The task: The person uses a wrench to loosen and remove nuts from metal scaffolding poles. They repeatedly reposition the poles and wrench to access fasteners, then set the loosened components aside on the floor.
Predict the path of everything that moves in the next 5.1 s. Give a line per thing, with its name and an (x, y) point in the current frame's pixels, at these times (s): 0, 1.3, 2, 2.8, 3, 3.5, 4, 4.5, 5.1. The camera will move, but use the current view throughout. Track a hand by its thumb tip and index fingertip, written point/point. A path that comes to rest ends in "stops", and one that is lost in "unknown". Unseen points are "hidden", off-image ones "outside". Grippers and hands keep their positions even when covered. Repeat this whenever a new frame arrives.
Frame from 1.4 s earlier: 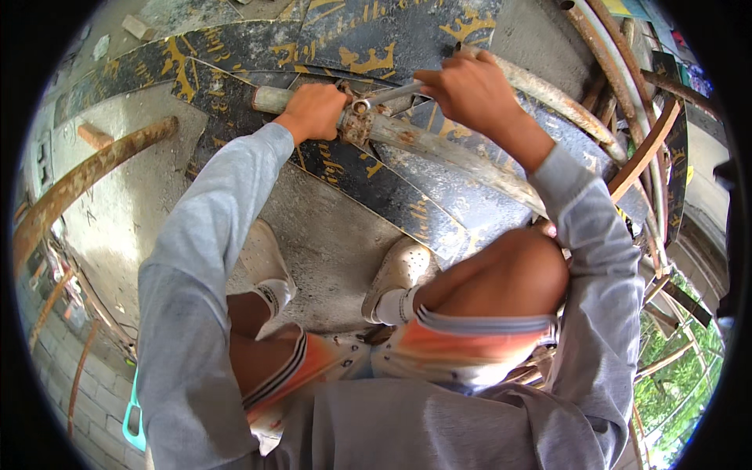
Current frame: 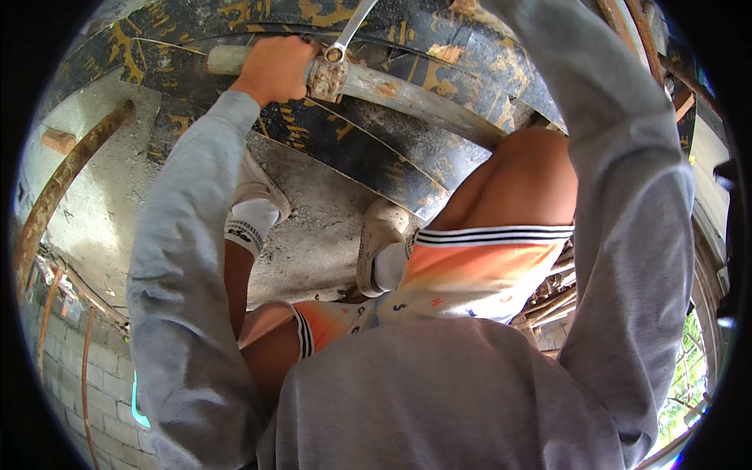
silver combination wrench: (358, 18) (280, 68) (279, 80) (295, 106) (319, 107) (366, 98) (313, 2) (295, 99) (345, 98)
gray metal scaffolding pole: (417, 102) (418, 95) (434, 109) (422, 105) (421, 97) (430, 107) (369, 82) (426, 100) (417, 94)
left hand: (290, 77)/(312, 53) (212, 76)/(214, 50) (223, 112)/(225, 82) (225, 101)/(238, 71) (213, 90)/(231, 54) (237, 88)/(242, 57) (252, 80)/(253, 50) (201, 88)/(201, 61) (343, 90)/(349, 105)
right hand: outside (195, 89)/(193, 69) (203, 98)/(202, 81) (248, 189)/(270, 158) (304, 195)/(313, 171) (391, 133)/(378, 102) outside (253, 169)/(279, 150) (357, 193)/(355, 171)

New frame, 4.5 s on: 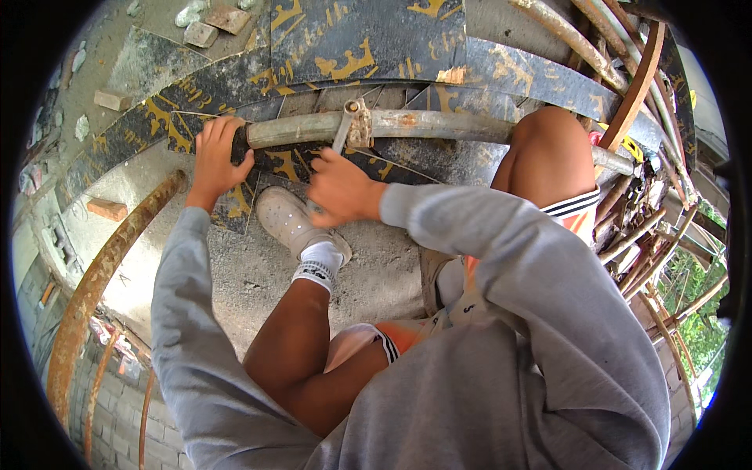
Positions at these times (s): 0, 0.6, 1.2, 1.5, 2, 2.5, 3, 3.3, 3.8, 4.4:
silver combination wrench: (336, 148) (379, 139) (404, 118) (411, 81) (400, 107) (388, 136) (416, 81) (365, 49) (368, 35) hidden
gray metal scaffolding pole: (447, 125) (438, 122) (438, 122) (429, 120) (428, 120) (427, 122) (427, 122) (427, 122) (427, 122) (432, 131)
left hand: (250, 149)/(245, 126) (376, 132)/(384, 144) (374, 122)/(369, 135) (316, 113)/(302, 98) (208, 76)/(214, 72) (392, 151)/(398, 163) (423, 133)/(427, 145) (307, 50)/(316, 50) (277, 90)/(276, 75) (328, 149)/(322, 116)
right hand: (312, 214)/(332, 194) (409, 218)/(403, 200) (440, 141)/(418, 120) (447, 71)/(436, 65) (254, 115)/(252, 99) (415, 207)/(417, 196) (457, 82)/(451, 68) (301, 17)/(308, 7) (282, 2)/(297, 3) outside

